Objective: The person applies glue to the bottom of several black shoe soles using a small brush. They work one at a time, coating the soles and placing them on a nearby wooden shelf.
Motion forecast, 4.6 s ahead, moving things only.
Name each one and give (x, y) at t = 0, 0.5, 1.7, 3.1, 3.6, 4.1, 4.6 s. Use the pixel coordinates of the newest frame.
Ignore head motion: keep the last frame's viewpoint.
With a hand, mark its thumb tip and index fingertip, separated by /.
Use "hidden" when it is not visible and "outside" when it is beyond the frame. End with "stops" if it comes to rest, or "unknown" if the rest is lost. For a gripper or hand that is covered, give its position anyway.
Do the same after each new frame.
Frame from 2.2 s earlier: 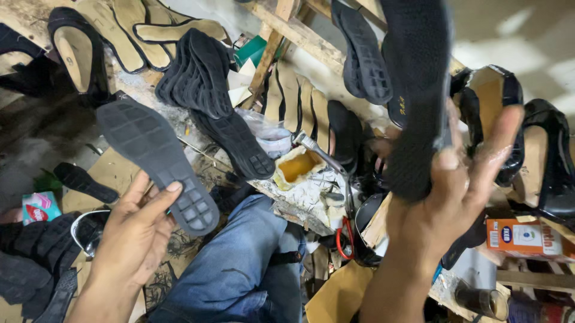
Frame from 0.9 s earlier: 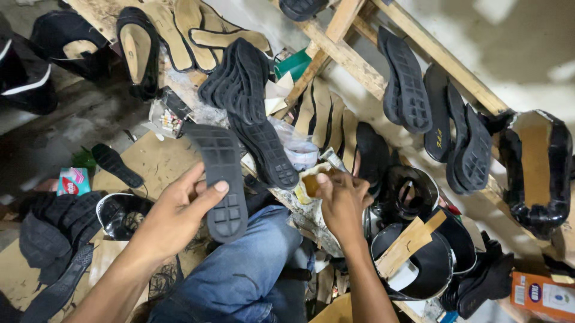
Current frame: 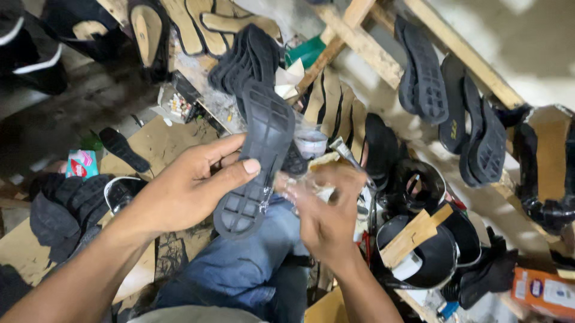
black rubber shoe sole: (258, 157) (256, 148) (160, 106) (215, 185) (219, 192) (215, 186) (217, 184)
left hand: (257, 168)/(272, 147) (251, 169)/(267, 132) (221, 142)/(193, 110) (220, 177)/(218, 146) (221, 181)/(224, 144) (221, 176)/(223, 132) (228, 174)/(228, 134)
right hand: (298, 191)/(281, 183) (289, 185)/(268, 173) (272, 199)/(249, 167) (311, 169)/(323, 167) (289, 165)/(272, 136) (278, 166)/(251, 157) (286, 174)/(247, 160)

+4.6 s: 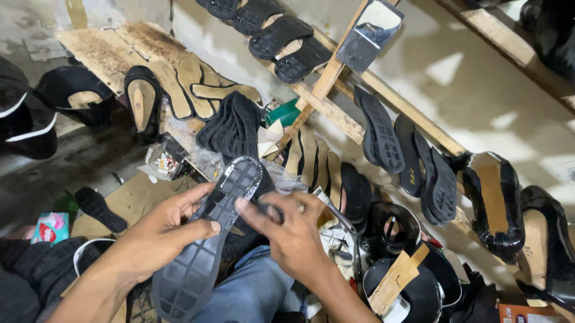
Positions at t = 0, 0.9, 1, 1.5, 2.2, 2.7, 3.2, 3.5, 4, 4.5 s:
black rubber shoe sole: (208, 238) (214, 214) (220, 221) (234, 218) (225, 216) (211, 194) (208, 191) (179, 177) (187, 167) (193, 206)
left hand: (219, 227)/(219, 189) (206, 212)/(203, 192) (212, 216)/(211, 198) (225, 239)/(223, 198) (224, 235)/(231, 188) (220, 220)/(218, 181) (223, 216)/(214, 167) (212, 199)/(178, 164) (217, 193)/(168, 142) (208, 181)/(208, 155)
right hand: (274, 223)/(240, 213) (293, 233)/(307, 226) (291, 225)/(306, 220) (271, 230)/(263, 200) (270, 223)/(251, 212) (264, 223)/(248, 219) (272, 220)/(246, 208) (258, 245)/(236, 230) (253, 247)/(243, 219) (288, 227)/(293, 221)

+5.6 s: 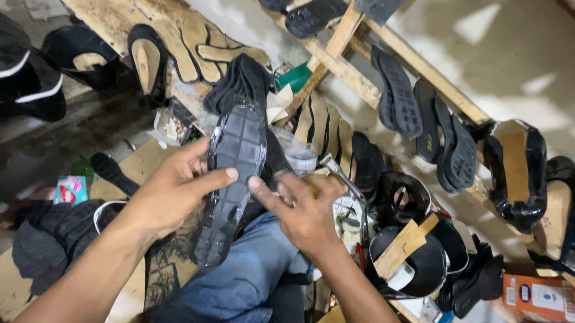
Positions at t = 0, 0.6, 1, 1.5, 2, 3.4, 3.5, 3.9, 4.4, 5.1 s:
black rubber shoe sole: (231, 182) (236, 186) (233, 201) (213, 177) (226, 187) (230, 203) (222, 189) (225, 181) (219, 181) (266, 90)
left hand: (233, 176)/(245, 145) (242, 184)/(253, 148) (234, 203)/(239, 146) (216, 173)/(208, 136) (223, 183)/(223, 147) (195, 133)/(232, 151) (176, 112)/(235, 140) (171, 144)/(235, 139) (159, 140)/(225, 135) unknown
right hand: (270, 208)/(248, 197) (285, 191)/(268, 178) (291, 174)/(272, 165) (301, 190)/(320, 181) (303, 188)/(314, 191) (273, 206)/(230, 205) (257, 206)/(248, 175) (264, 208)/(245, 162) (264, 232)/(209, 224) (299, 236)/(298, 207)

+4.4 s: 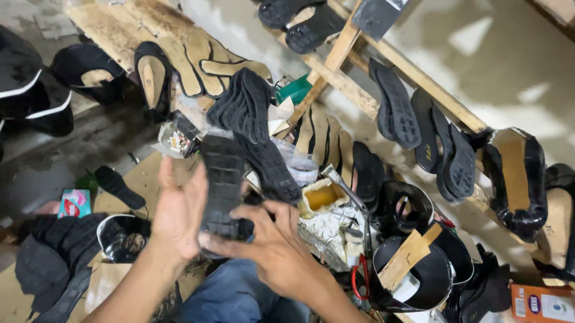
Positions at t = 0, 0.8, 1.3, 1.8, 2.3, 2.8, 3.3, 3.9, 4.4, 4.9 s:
black rubber shoe sole: (222, 193) (267, 104) (305, 28) hidden hidden hidden hidden hidden hidden hidden
black rubber shoe sole: (460, 164) (460, 164) (460, 164) (467, 159) (466, 149) (310, 182) (164, 237) (227, 182) (257, 184) (253, 183)
right hand: (267, 243)/(212, 235) (302, 247)/(300, 218) (307, 234)/(312, 206) (304, 235)/(305, 215) (311, 216)/(315, 195) (316, 212)/(327, 192) (314, 197)/(319, 192) (313, 203)/(324, 209) (293, 222)/(290, 189) (289, 223)/(269, 218)

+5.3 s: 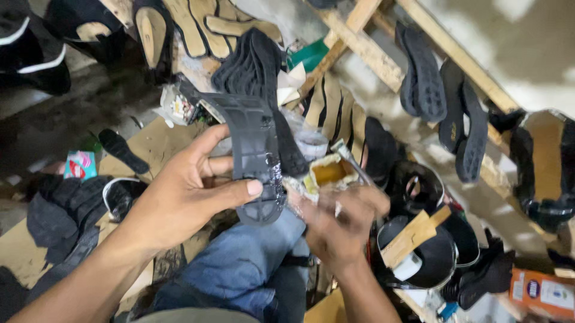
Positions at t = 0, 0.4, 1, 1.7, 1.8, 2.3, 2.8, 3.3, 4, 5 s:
black rubber shoe sole: (252, 154) (210, 130) (252, 163) (236, 196) (235, 192) (214, 183) (236, 192) (251, 212) (238, 185) (262, 191)
left hand: (255, 189)/(255, 129) (250, 169)/(211, 120) (248, 170)/(231, 108) (241, 202)/(250, 154) (238, 202)/(249, 156) (215, 185)/(219, 159) (236, 206)/(241, 158) (244, 224)/(254, 174) (236, 189)/(241, 159) (251, 219)/(254, 171)
right hand: (293, 198)/(287, 202) (289, 201)/(275, 201) (316, 178)/(376, 142) (302, 180)/(284, 150) (305, 180)/(277, 158) (315, 176)/(331, 163) (326, 172)/(313, 180) (308, 188)/(277, 171) (316, 183)/(311, 165) (312, 181)/(301, 158)

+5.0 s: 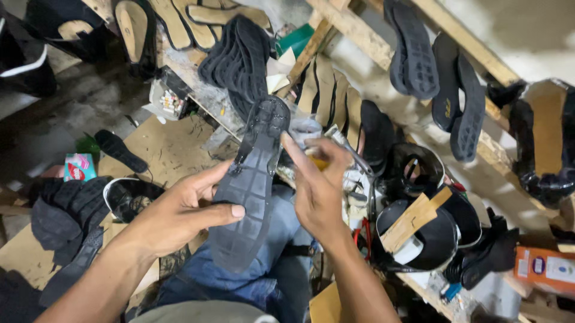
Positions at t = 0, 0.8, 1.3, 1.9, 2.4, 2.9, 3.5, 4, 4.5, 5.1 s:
black rubber shoe sole: (250, 182) (241, 181) (230, 167) (197, 148) (210, 108) (200, 190) (242, 156) (223, 170) (217, 169) (221, 180)
left hand: (240, 211)/(242, 163) (242, 198)/(251, 154) (234, 181)/(233, 137) (217, 154)/(185, 129) (208, 147)/(183, 98) (220, 164)/(225, 135) (241, 171)/(245, 137) (226, 168)/(228, 128) (219, 164)/(216, 122) (225, 182)/(213, 135)
right hand: (300, 168)/(286, 146) (288, 176)/(263, 167) (290, 181)/(266, 163) (274, 202)/(246, 184) (300, 179)/(306, 160) (281, 178)/(282, 155) (260, 184)/(284, 138) (269, 199)/(246, 190) (278, 192)/(258, 185) (317, 155)/(317, 162)

